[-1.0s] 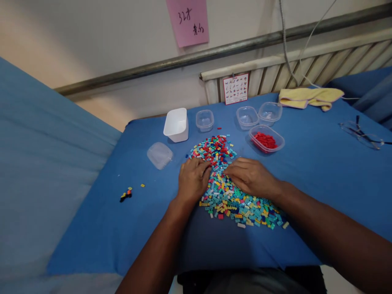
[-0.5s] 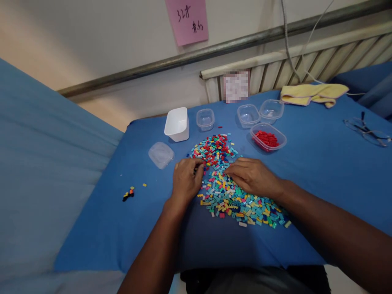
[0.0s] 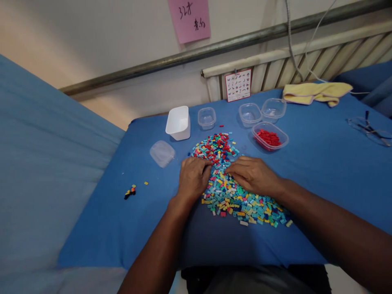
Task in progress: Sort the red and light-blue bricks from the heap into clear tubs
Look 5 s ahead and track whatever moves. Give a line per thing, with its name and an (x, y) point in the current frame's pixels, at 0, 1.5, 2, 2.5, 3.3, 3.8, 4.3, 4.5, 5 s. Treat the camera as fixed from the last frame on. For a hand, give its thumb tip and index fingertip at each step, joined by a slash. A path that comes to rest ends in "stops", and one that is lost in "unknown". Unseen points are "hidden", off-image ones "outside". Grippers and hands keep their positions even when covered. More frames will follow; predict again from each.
small red brick: hidden hidden hidden hidden (229, 164) (231, 163) (232, 163) (235, 160) (272, 133)
left hand: (210, 167)/(211, 166) (215, 165)/(218, 165) (219, 164)/(220, 160) (219, 164)/(223, 164) (230, 165)/(228, 163) (231, 167)/(229, 162) (227, 164)/(228, 162) (224, 163)/(225, 161) (237, 173)/(240, 168)
right hand: (231, 175)/(225, 175) (228, 175)/(224, 174) (228, 176)/(224, 175) (228, 175)/(224, 175) (230, 168)/(227, 165) (232, 166)/(229, 164) (232, 165)/(231, 164) (234, 163)/(233, 161) (274, 135)/(272, 131)

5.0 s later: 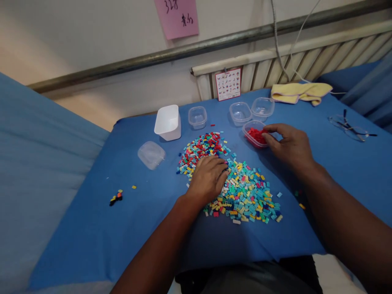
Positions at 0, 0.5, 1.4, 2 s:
right hand: (265, 134)/(263, 130) (251, 148)/(247, 146) (235, 164)/(233, 161) (287, 116)/(281, 120)

